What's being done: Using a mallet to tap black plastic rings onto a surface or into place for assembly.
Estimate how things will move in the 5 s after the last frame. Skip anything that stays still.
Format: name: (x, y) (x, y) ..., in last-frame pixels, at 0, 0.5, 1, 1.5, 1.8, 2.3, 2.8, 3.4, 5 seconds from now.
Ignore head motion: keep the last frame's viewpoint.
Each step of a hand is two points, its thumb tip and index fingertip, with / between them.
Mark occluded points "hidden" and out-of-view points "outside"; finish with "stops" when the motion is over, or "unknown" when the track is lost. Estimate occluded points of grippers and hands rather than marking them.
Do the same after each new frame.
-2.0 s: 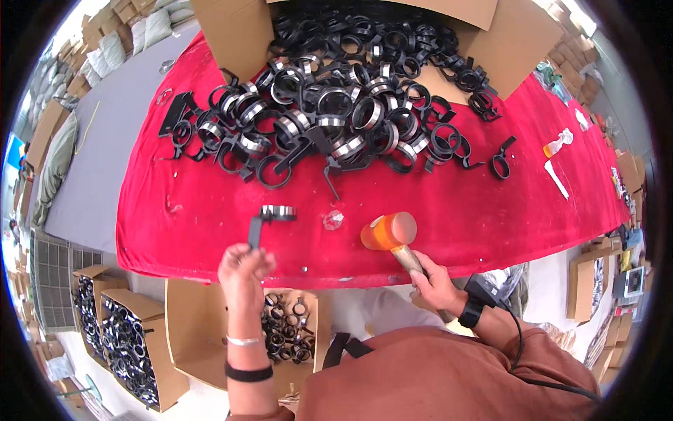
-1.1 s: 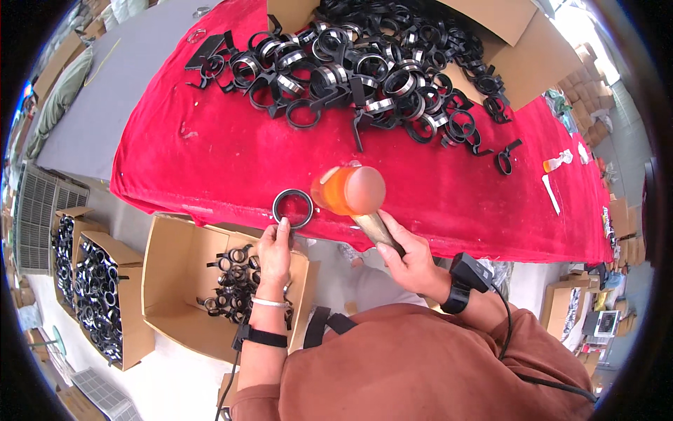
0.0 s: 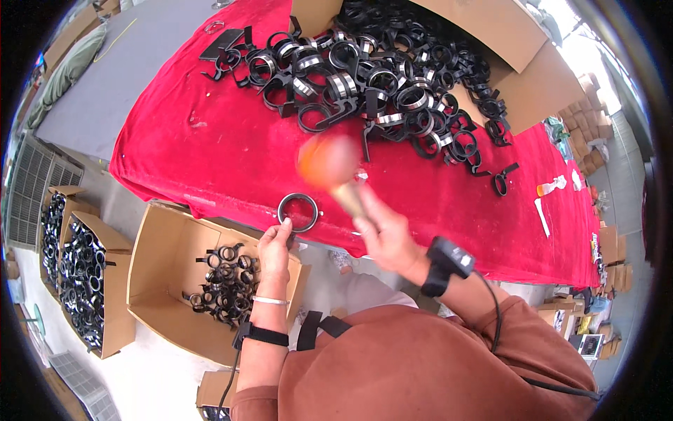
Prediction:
orange mallet with wooden handle: (341, 183) (346, 236) (343, 218) (286, 188) (316, 176) (338, 173) (367, 226) (422, 217) (415, 220)
black plastic ring with metal insert: (298, 213) (297, 208) (296, 206) (300, 207) (299, 206) (297, 210) (297, 207) (224, 286) hidden
black plastic ring with metal insert: (388, 121) (388, 121) (388, 121) (388, 121) (388, 121) (388, 121) (388, 121) (388, 121) (295, 212)
left hand: (287, 218)/(292, 230) (290, 217)/(290, 227) (289, 232)/(295, 238) (286, 231)/(293, 239) (287, 234)/(293, 241) (283, 235)/(289, 239) (284, 233)/(290, 239) (214, 306)/(209, 304) (283, 229)/(280, 236)
right hand: (359, 220)/(364, 185) (366, 266)/(365, 234) (364, 248)/(362, 228) (325, 218)/(306, 182) (338, 202)/(331, 171) (356, 208)/(353, 172) (375, 257)/(381, 220) (429, 246)/(432, 221) (419, 251)/(423, 235)

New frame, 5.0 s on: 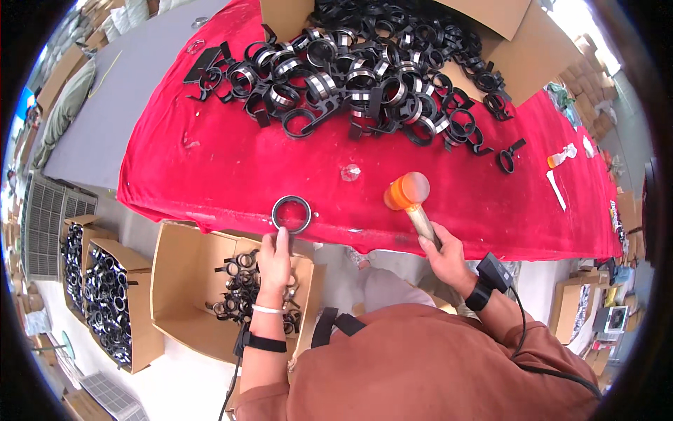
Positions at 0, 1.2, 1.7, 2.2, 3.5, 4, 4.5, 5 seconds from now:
orange mallet with wooden handle: (415, 208) (287, 160) (339, 196) (345, 225) (290, 196) (329, 183) (344, 219) (412, 218)
black plastic ring with metal insert: (291, 215) (293, 215) (294, 212) (296, 207) (296, 212) (294, 210) (289, 210) (239, 280)
left hand: (283, 232)/(283, 239) (284, 225)/(289, 233) (286, 223)/(283, 232) (286, 235)/(294, 240) (280, 235)/(287, 242) (282, 238)/(289, 241) (276, 234)/(285, 239) (235, 305)/(238, 300)
right hand: (422, 240)/(425, 223) (316, 191)/(309, 151) (359, 229)/(357, 189) (366, 256)/(365, 239) (322, 219)/(311, 188) (351, 209)/(344, 188) (362, 253)/(359, 218) (428, 249)/(428, 222)

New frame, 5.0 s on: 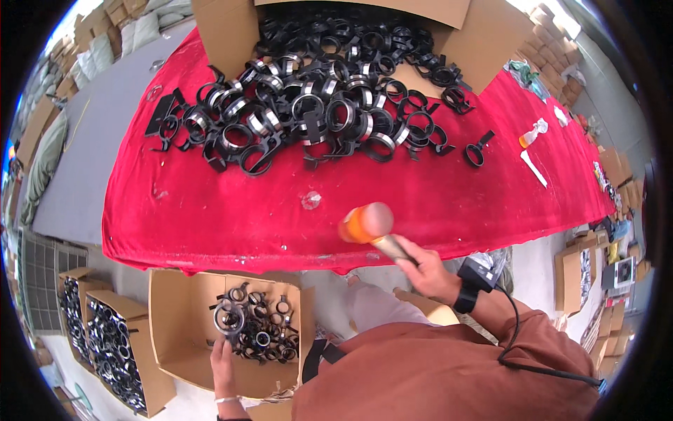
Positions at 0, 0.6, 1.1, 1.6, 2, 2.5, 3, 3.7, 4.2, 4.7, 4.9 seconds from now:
orange mallet with wooden handle: (379, 236) (406, 229) (406, 232) (410, 234) (407, 228) (366, 248) (322, 288) (256, 206) (263, 218) (301, 178) (323, 248)
black plastic ring with metal insert: (237, 137) (237, 137) (237, 137) (226, 149) (217, 166) (274, 256) (274, 252) (274, 254) (273, 253) (271, 248) (273, 245)
left hand: (227, 342)/(230, 336) (243, 182)/(233, 170) (198, 152)/(201, 142) (212, 180)/(201, 168) (210, 207)/(219, 208) (261, 265)/(270, 270) (267, 262)/(279, 270) (266, 262)/(274, 267) (265, 261)/(273, 268) (262, 255)/(264, 265) (264, 251)/(267, 262)
right hand: (400, 263)/(395, 236) (419, 254)/(416, 231) (419, 255)/(414, 235) (420, 257)/(416, 236) (416, 255)/(415, 238) (379, 280)/(376, 259) (356, 308)/(339, 283) (290, 244)/(273, 205) (295, 245)/(283, 206) (321, 231)/(313, 189) (342, 272)/(337, 244)

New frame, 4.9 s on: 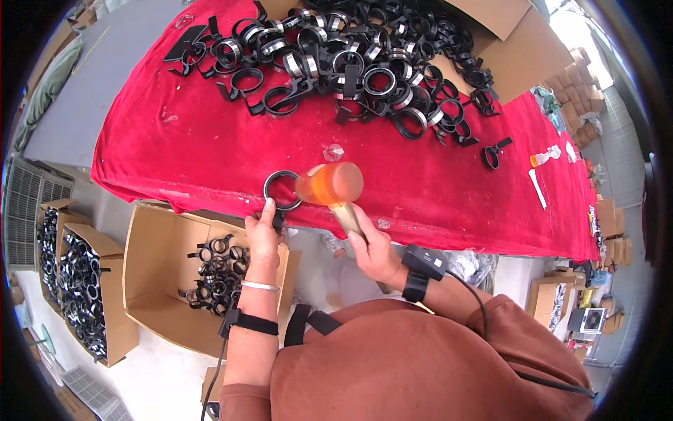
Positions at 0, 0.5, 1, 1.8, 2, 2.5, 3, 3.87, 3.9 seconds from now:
orange mallet with wooden handle: (340, 202) (324, 214) (318, 201) (298, 170) (289, 141) (329, 186) (331, 217) (303, 208) (303, 204)
left hand: (270, 197)/(269, 211) (267, 204)/(266, 214) (275, 221)/(281, 228) stops
right hand: (353, 231)/(356, 200) (345, 246)/(344, 210) (348, 240)/(342, 208) (328, 195)/(319, 164) (319, 184)/(312, 141) (349, 220)/(350, 184) (352, 248)/(351, 213) (329, 240)/(322, 206) (332, 237)/(326, 206)

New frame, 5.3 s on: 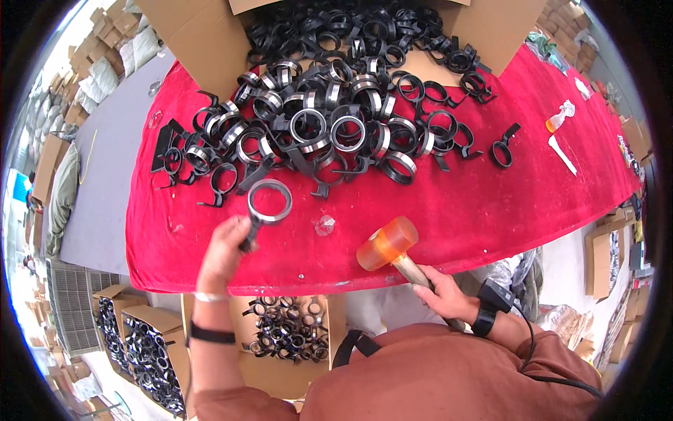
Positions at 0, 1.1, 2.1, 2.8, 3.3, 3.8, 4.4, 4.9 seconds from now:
orange mallet with wooden handle: (400, 259) (293, 291) (274, 273) (335, 271) (340, 295) (282, 315) (275, 308) (266, 283)
black plastic ring with metal insert: (269, 201) (294, 285) (293, 277) (292, 272) (291, 269) (294, 266) (297, 263) (298, 270)
left hand: (244, 220)/(250, 229) (293, 288)/(303, 287) (288, 286)/(301, 289) (285, 282)/(295, 287) (284, 288)/(293, 285) (294, 293)/(302, 289) (301, 292)/(308, 288) (301, 291)/(310, 295)
right hand: (417, 287)/(414, 270) (334, 318)/(310, 289) (316, 295)/(297, 266) (365, 302)/(356, 272) (367, 319)/(358, 293) (319, 333)/(296, 308) (311, 320)/(291, 295) (298, 292)/(280, 269)

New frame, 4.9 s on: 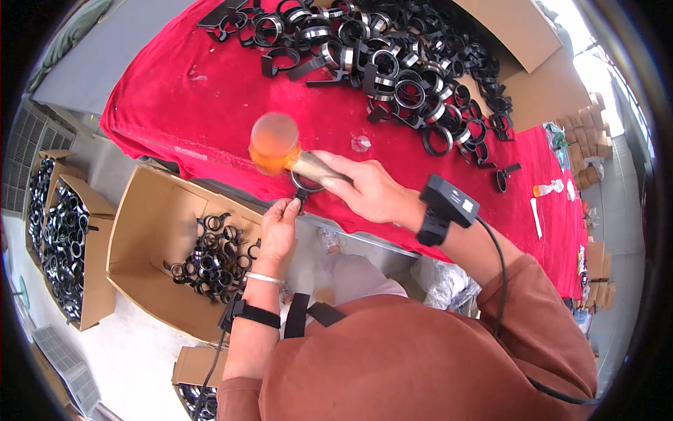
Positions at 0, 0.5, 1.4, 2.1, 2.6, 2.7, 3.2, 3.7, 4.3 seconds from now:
orange mallet with wooden handle: (296, 158) (356, 129) (426, 212) (436, 226) (415, 207) (392, 202) (354, 214) (317, 142) (345, 155)
black plastic ring with metal insert: (308, 176) (307, 173) (233, 255) hidden hidden hidden hidden hidden hidden
black plastic ring with metal insert: (433, 109) (433, 109) (433, 109) (435, 67) (299, 172) (304, 170) (305, 170) (305, 172) (306, 176)
left hand: (297, 200)/(301, 210) (294, 203)/(298, 212) (219, 252)/(212, 242) (419, 89)/(413, 95) (287, 202)/(294, 211) (289, 198)/(297, 209) (295, 192)/(300, 207) (291, 182)/(298, 198) (290, 183)/(292, 196)
right hand: (330, 180)/(318, 151) (369, 158)/(361, 135) (428, 237)/(428, 217) (440, 249)/(436, 235) (416, 244)/(418, 222) (405, 239)/(406, 212) (372, 248)/(373, 214) (344, 182)/(345, 142) (363, 189)/(366, 157)

